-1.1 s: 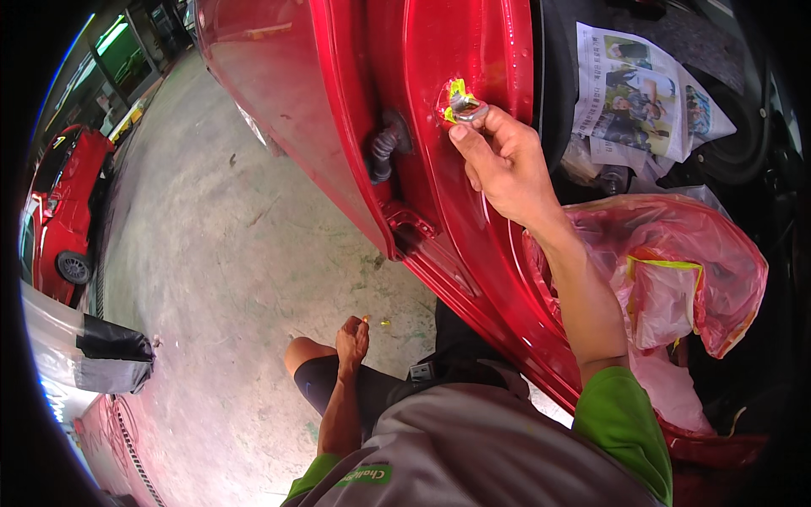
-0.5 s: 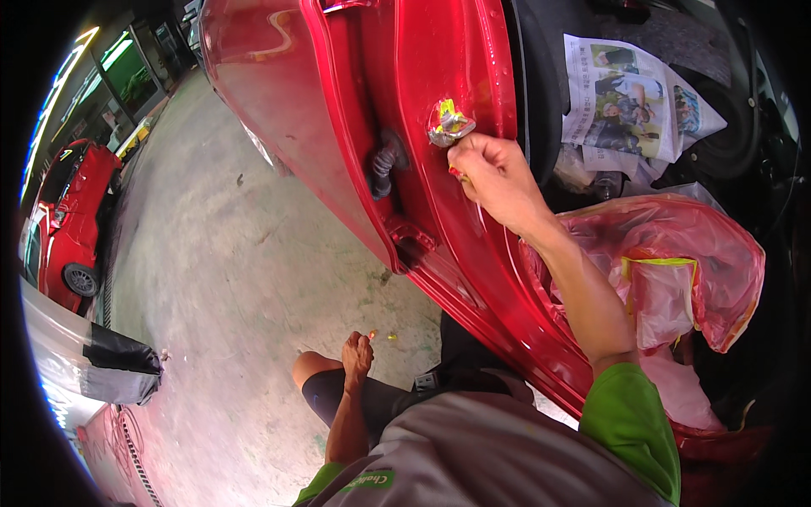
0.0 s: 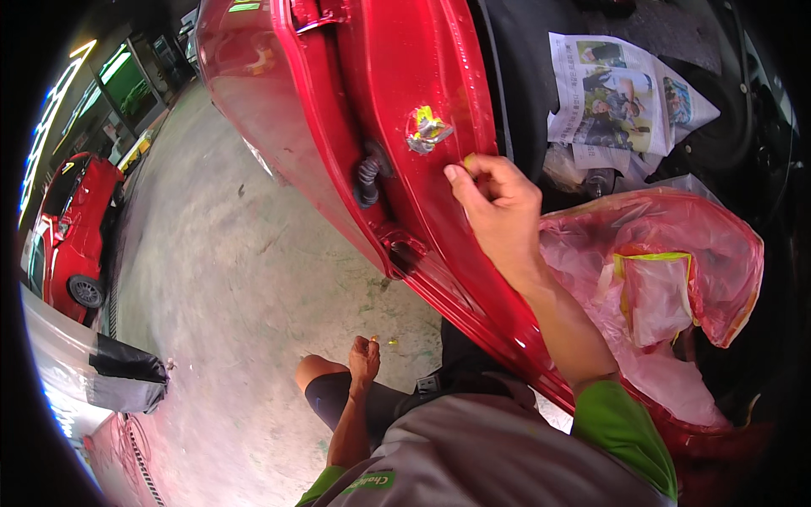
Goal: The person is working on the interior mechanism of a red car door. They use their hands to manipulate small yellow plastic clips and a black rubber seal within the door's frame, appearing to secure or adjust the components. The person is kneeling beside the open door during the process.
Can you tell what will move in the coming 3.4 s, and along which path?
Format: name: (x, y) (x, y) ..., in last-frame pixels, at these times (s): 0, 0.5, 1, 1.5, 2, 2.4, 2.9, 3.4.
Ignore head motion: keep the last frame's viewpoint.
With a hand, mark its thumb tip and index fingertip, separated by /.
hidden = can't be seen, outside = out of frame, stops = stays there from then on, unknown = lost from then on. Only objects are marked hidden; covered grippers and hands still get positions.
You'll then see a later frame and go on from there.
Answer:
right hand: (455, 171)/(465, 166) (440, 143)/(446, 136) (442, 145)/(444, 134) (442, 154)/(444, 146) (444, 144)/(446, 137) (443, 133)/(440, 142) (443, 135)/(442, 135) (447, 135)/(449, 141)

